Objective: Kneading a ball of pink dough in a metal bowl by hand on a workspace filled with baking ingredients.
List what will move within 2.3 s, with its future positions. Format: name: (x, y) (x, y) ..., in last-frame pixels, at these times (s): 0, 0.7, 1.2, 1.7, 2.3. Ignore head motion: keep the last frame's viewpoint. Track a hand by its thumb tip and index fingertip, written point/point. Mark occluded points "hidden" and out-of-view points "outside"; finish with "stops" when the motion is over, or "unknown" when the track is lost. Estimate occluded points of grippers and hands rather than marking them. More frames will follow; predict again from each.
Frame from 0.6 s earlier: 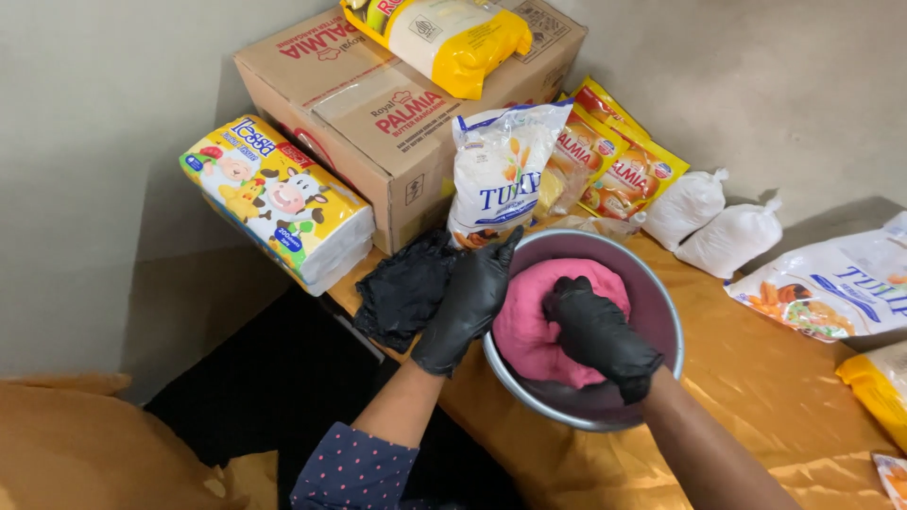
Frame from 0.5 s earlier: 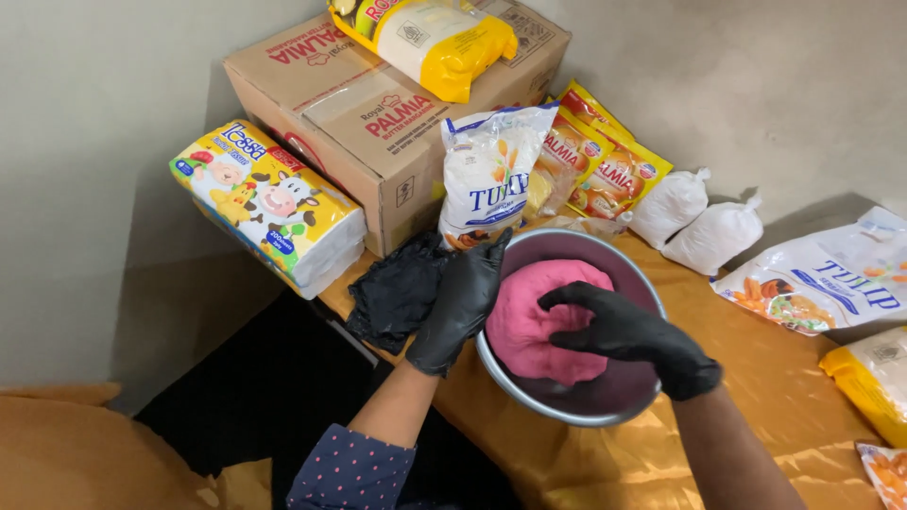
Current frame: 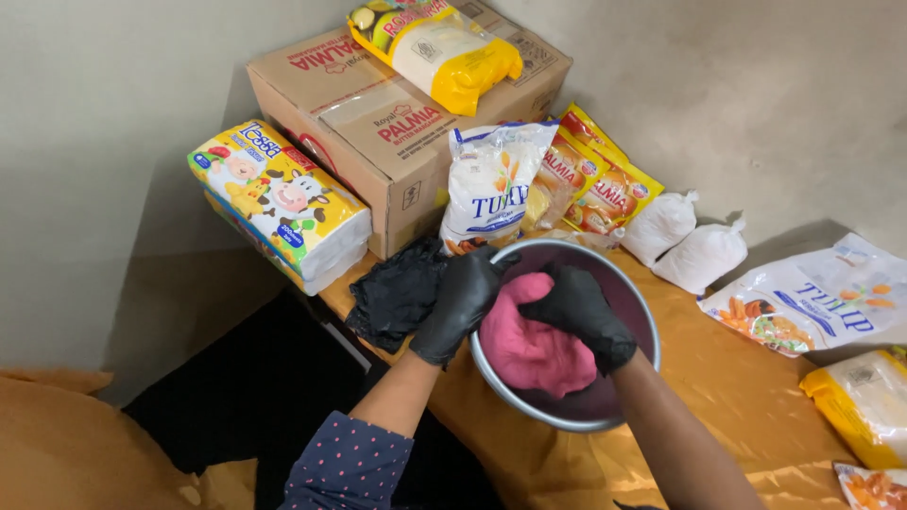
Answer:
pink dough ball: (537, 337) (551, 348) (536, 330) (555, 337) (576, 340)
left hand: (518, 258)/(512, 260) (519, 260)/(515, 261) (517, 245)/(526, 236) (532, 257)/(519, 268) (523, 269)/(524, 264)
right hand: (510, 316)/(535, 276) (586, 363)/(571, 351) (547, 324)/(555, 296) (503, 361)/(491, 327) (608, 344)/(611, 341)

